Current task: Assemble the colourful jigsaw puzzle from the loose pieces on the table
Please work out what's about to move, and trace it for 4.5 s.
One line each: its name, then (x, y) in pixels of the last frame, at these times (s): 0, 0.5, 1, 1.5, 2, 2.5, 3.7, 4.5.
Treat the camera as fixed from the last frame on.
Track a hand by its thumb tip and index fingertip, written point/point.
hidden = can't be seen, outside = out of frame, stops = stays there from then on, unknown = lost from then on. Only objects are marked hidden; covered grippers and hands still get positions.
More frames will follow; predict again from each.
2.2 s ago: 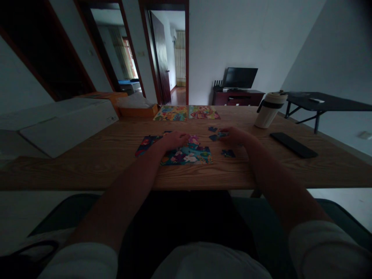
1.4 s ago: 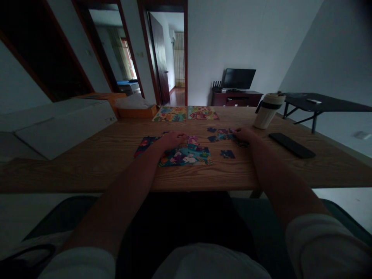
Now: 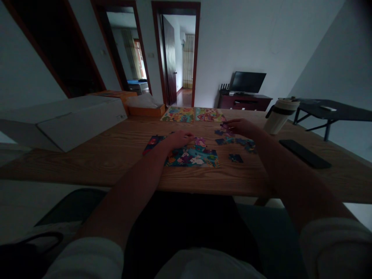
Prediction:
pink and purple puzzle piece: (224, 126) (200, 130) (201, 134) (206, 140) (203, 140) (202, 141) (206, 140) (206, 140)
right hand: (227, 126)/(223, 125) (202, 131)/(202, 130) (204, 134)/(203, 131) (210, 138)/(210, 139) (206, 141)/(205, 136) (206, 141)/(204, 141) (244, 121)/(244, 121) (223, 135)/(229, 140)

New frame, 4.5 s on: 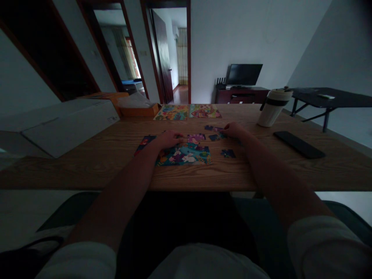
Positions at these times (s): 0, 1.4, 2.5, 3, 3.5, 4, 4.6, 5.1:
purple patterned puzzle piece: (221, 130) (206, 140) (204, 144) stops
right hand: (218, 131)/(224, 135) (208, 141)/(211, 143) (204, 146)/(205, 144) (203, 147)/(202, 143) (201, 149)/(203, 146) (200, 149)/(202, 146) (206, 144)/(205, 145) (251, 121)/(249, 122)

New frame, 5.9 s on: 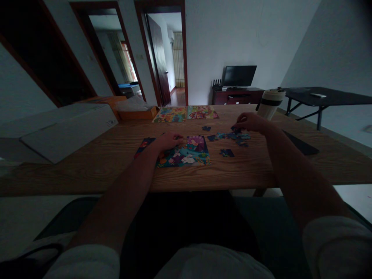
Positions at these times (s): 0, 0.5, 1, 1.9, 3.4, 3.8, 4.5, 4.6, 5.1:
dark teal puzzle piece: (236, 129) (195, 131) (189, 135) stops
left hand: (184, 140)/(183, 138) (186, 142)/(186, 139) (189, 142)/(190, 137) (190, 141)/(190, 137) (185, 136)/(186, 135) (182, 133)/(184, 134) (175, 128)/(176, 130) (174, 126)/(175, 128) (172, 125)/(174, 126)
right hand: (232, 127)/(236, 125) (195, 129)/(198, 128) (192, 132)/(194, 132) (191, 134)/(193, 135) (239, 128)/(237, 125) (242, 138)/(243, 137) unknown

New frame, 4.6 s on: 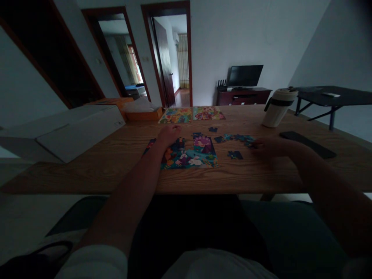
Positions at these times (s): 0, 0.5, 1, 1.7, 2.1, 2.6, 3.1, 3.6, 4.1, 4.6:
blue patterned puzzle piece: (253, 145) (252, 145) (259, 143) (243, 131) (194, 132) (187, 134) stops
orange-backed puzzle piece: hidden hidden hidden (239, 132) (255, 140) stops
left hand: (180, 127)/(181, 129) (179, 126)/(180, 127) (180, 128)/(182, 129) (192, 132)/(193, 132) (194, 131)/(194, 128) (190, 134)/(189, 133) (192, 135)/(192, 134) (193, 140)/(193, 138) (179, 124)/(182, 118) (178, 123)/(182, 122)
right hand: (253, 152)/(253, 153) (250, 148)/(247, 145) (253, 147)/(252, 141) (246, 132)/(242, 129) (201, 139)/(195, 135) (211, 136)/(208, 133) (225, 122)/(222, 121) (236, 115)/(235, 115) (240, 114)/(239, 113) (233, 150)/(232, 143)

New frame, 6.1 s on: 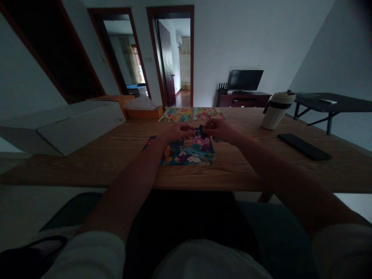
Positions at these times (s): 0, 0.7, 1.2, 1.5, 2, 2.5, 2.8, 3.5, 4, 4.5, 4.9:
dark navy puzzle piece: (201, 132) (194, 139) (195, 133) (193, 127) (194, 126) (180, 140) (179, 140) stops
dark puzzle piece with orange back: hidden hidden hidden hidden hidden hidden hidden hidden hidden (182, 134) (163, 101)
left hand: (194, 134)/(194, 132) (189, 137)/(190, 134) (191, 133)/(192, 130) (189, 130)/(188, 128) (191, 129)/(190, 124) (183, 135)/(179, 134) (180, 138)/(185, 136) unknown
right hand: (202, 133)/(206, 131) (197, 143)/(199, 142) (199, 132)/(201, 133) (197, 133)/(198, 133) (198, 129)/(198, 128) (203, 132)/(201, 129) (205, 133)/(203, 131) (206, 134)/(203, 134) (205, 135)/(203, 135) (213, 128)/(211, 127) (216, 127)/(213, 127)

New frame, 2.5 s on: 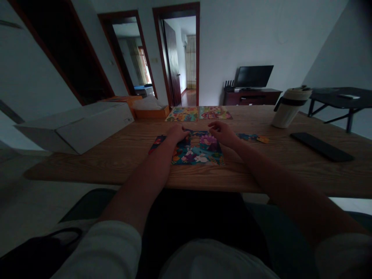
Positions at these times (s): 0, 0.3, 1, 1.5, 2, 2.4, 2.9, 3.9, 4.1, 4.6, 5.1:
dark puzzle piece with orange back: hidden hidden hidden hidden (188, 132) (170, 100) (164, 125) (167, 135) (167, 135) (167, 136) (161, 137)
right hand: (210, 130)/(208, 128) (212, 131)/(209, 129) (213, 133)/(210, 133) (212, 133)/(209, 133) (220, 127)/(218, 126) (223, 125)/(220, 125) (220, 128)/(219, 128) (219, 133)/(216, 132) (219, 133)/(216, 132) (226, 125)/(224, 124) (257, 107)/(255, 107)

